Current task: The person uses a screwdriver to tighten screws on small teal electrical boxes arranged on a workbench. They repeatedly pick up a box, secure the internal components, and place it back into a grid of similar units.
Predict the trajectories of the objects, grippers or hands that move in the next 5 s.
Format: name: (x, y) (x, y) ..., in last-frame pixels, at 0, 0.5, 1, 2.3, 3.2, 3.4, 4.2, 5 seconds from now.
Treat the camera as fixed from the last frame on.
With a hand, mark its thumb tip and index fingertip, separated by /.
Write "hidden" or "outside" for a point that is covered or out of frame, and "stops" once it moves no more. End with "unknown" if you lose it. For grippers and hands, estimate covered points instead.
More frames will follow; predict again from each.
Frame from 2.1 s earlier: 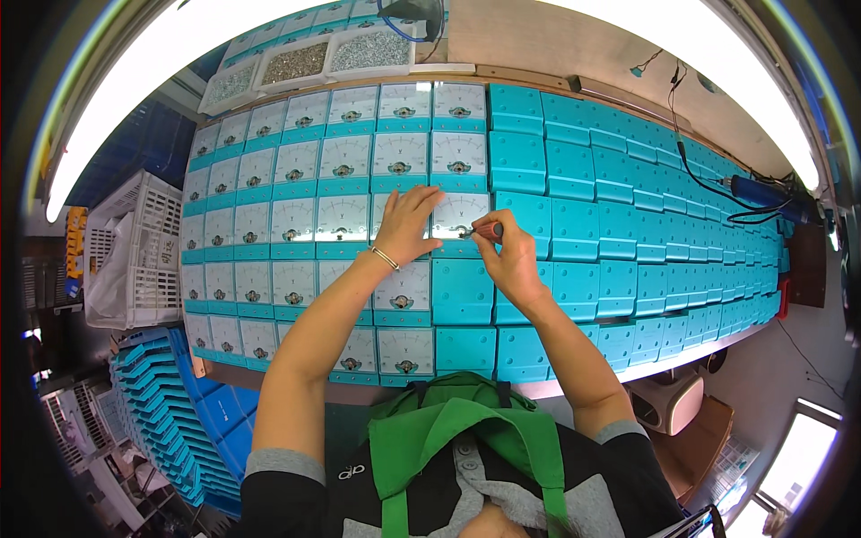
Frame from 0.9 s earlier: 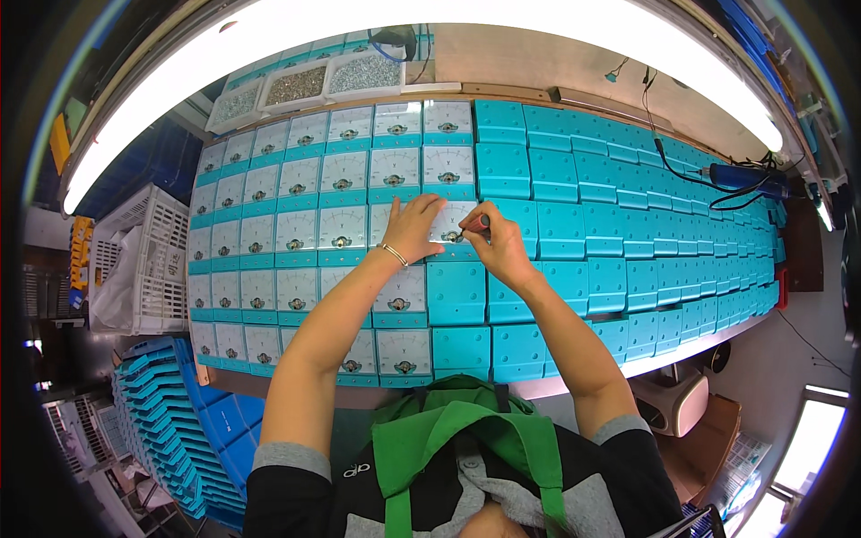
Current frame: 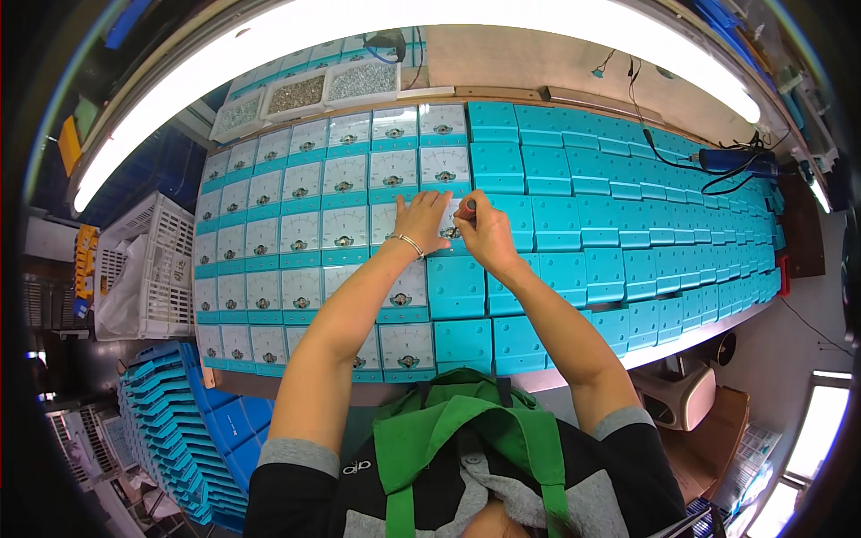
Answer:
red-handled screwdriver: (465, 211) (495, 368) hidden hidden (528, 336) (519, 337) (479, 343) (509, 287)
teal voltmeter with white dial: (451, 221) (475, 307) (461, 382) (467, 395) (435, 360) (444, 335) (442, 322) (446, 230)
teal plastic back cover: hidden (497, 351) (520, 324) (519, 330) (503, 326) (477, 331) (458, 320) (447, 227)
left hand: (444, 248)/(447, 194) (467, 338)/(458, 263) (452, 412)/(459, 338) (461, 424)/(465, 350) (421, 364)/(434, 306) (440, 344)/(438, 281) (456, 342)/(436, 272) (431, 227)/(430, 197)
right hand: (458, 220)/(464, 211) (518, 293)/(473, 299) (496, 366)/(501, 326) (480, 413)/(474, 399) (501, 354)/(521, 293) (496, 348)/(482, 308) (449, 366)/(470, 295) (490, 286)/(505, 247)

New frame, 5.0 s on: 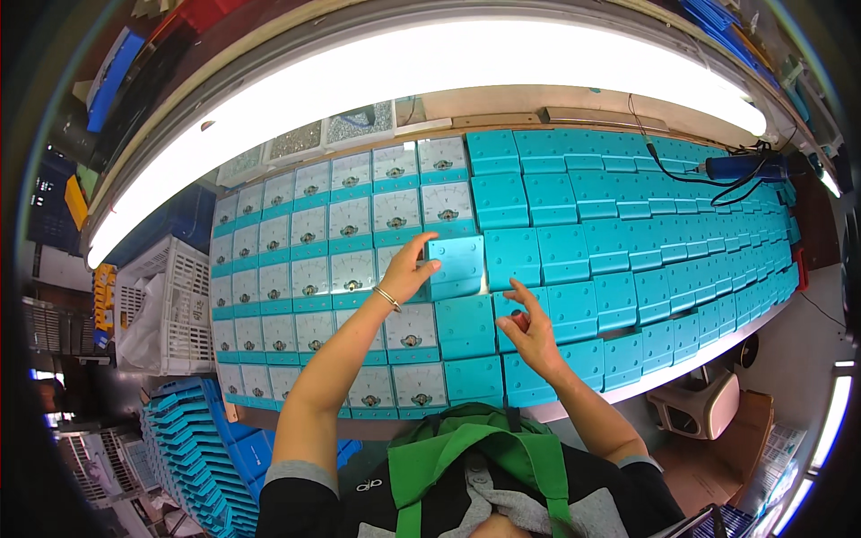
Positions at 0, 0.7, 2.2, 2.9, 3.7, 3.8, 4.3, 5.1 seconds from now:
red-handled screwdriver: (519, 323) (519, 335) hidden hidden hidden hidden (482, 382) (516, 360)
teal voltmeter with white dial: (447, 207) (468, 256) hidden (478, 425) (449, 380) (449, 380) (436, 354) (465, 365)
teal plastic back cover: hidden hidden (520, 369) (520, 369) (487, 372) (483, 373) (453, 358) (471, 375)
left hand: (439, 265)/(437, 235) (462, 289)/(455, 216) unknown
right hand: (499, 323)/(514, 282) (529, 300)/(501, 293) (492, 448)/(486, 435) (494, 440)/(487, 428) (499, 405)/(492, 358) (495, 407)/(489, 358) (453, 411)/(472, 338) (494, 373)/(487, 333)

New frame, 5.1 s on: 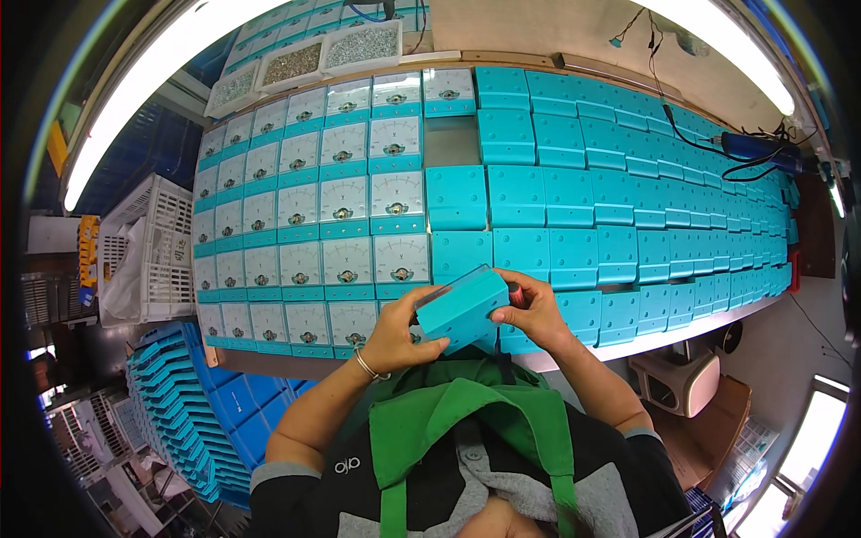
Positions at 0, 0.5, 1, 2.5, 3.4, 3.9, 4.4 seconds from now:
red-handled screwdriver: (515, 300) (530, 261) (528, 271) hidden hidden (481, 332) hidden
teal voltmeter with white dial: (460, 301) (427, 143) (447, 142) stops
teal plastic back cover: (465, 312) (426, 143) (447, 142) stops
teal voltmeter with white dial: (449, 90) (449, 90) hidden (386, 374) (390, 375) (355, 335) (349, 363)
left hand: (447, 344)/(438, 287) (405, 148)/(388, 122) (412, 118)/(404, 92) (378, 403)/(371, 322) (381, 407)/(373, 323) (356, 375)/(355, 294) (301, 353)/(369, 305)
right hand: (491, 311)/(485, 269) (506, 263)/(523, 220) (506, 272)/(511, 242) (411, 396)/(402, 379) (411, 403)/(406, 386) (459, 327)/(462, 308) (445, 346)/(454, 328)

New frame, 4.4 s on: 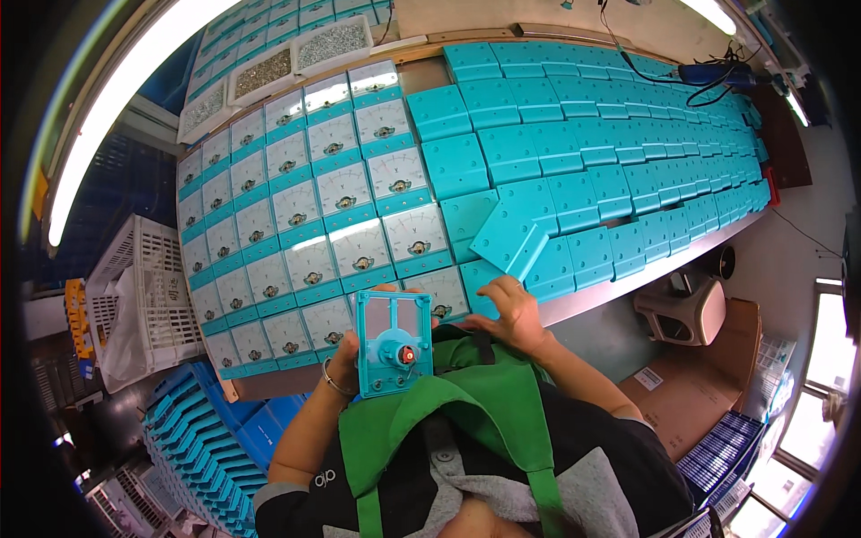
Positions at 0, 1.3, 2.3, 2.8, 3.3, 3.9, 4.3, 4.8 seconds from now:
red-handled screwdriver: hidden (568, 265) (474, 296) (449, 300) (488, 240) hidden hidden hidden
teal voltmeter with white dial: (394, 342) (403, 300) (416, 289) (400, 275) (430, 232) hidden hidden hidden
teal plastic back cover: (510, 242) (505, 228) (443, 280) (417, 270) (436, 242) hidden hidden hidden
left hand: (344, 338)/(397, 281) (400, 304)/(394, 243) (420, 284)/(403, 231) (434, 322)/(394, 243) (410, 264)/(389, 217) (419, 85)/(406, 59) (319, 160)/(305, 130) (361, 139)/(347, 100)
right hand: (474, 312)/(480, 292) (503, 269)/(506, 217) (453, 316)/(444, 254) (425, 335)/(434, 245) (458, 242)/(458, 216) (485, 237)/(486, 207) (475, 243)/(470, 230) (457, 214)/(456, 198)

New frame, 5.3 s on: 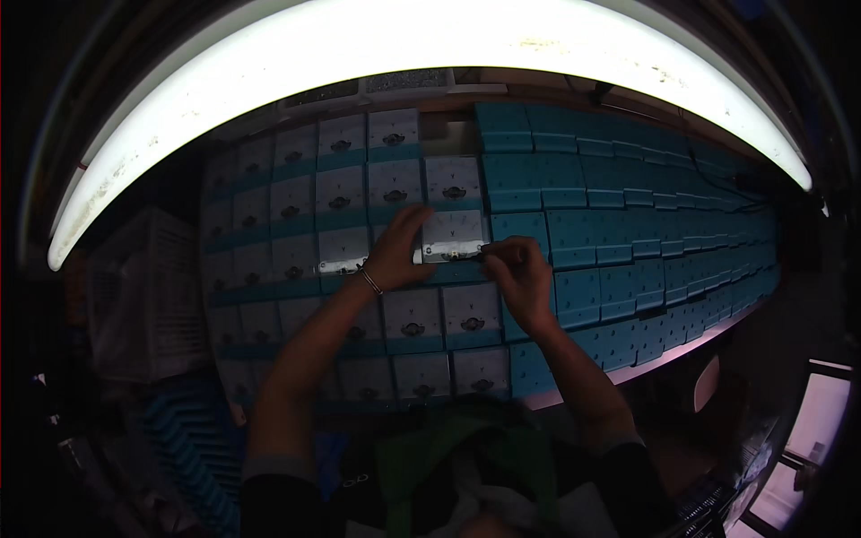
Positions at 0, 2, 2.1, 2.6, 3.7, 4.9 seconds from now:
red-handled screwdriver: (495, 250) (489, 235) (489, 235) (538, 232) (514, 212) hidden
teal voltmeter with white dial: (452, 237) (454, 238) (453, 238) (445, 204) (452, 127) (452, 127)
left hand: (429, 268)/(430, 209) (433, 268)/(434, 209) (433, 268)/(432, 209) (427, 225)/(421, 168) (428, 207)/(434, 161) (433, 213)/(427, 162)
right hand: (491, 259)/(499, 244) (480, 240)/(483, 229) (479, 240)/(483, 230) (525, 235)/(530, 222) (505, 219)/(511, 205) (469, 182)/(475, 168)

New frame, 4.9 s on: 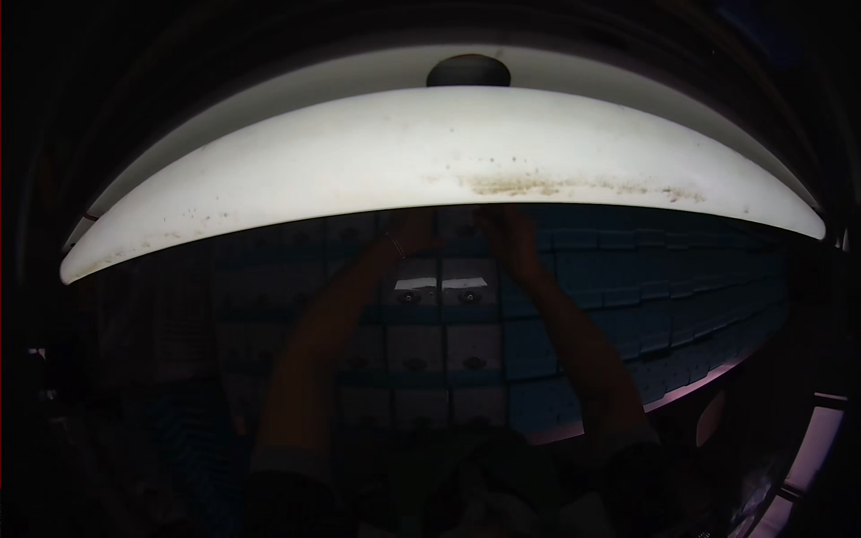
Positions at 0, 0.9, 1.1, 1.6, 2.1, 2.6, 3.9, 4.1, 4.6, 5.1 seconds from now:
red-handled screwdriver: hidden hidden hidden hidden (515, 272) (512, 297) hidden hidden hidden hidden
teal voltmeter with white dial: (461, 226) (458, 228) (460, 228) (461, 226) (470, 207) (467, 219) (460, 249) stops
teal voltmeter with white dial: (468, 289) (468, 289) (468, 289) (468, 289) (468, 289) (468, 289) (460, 448) (459, 475) stops
left hand: (442, 245)/(439, 194) (444, 246)/(435, 202) (446, 244)/(438, 200) (444, 245)/(439, 195) (475, 237)/(482, 208) (475, 268)/(481, 225) (451, 465)/(460, 400) (449, 488)/(459, 437) stops
right hand: (477, 220)/(484, 205) (465, 240)/(454, 226) (482, 217)/(475, 208) (484, 215)/(491, 205) (506, 274)/(517, 250) (495, 304)/(506, 287) (530, 395)/(552, 354) (487, 445)/(493, 417) (463, 483)/(457, 473) (463, 483)/(458, 473)

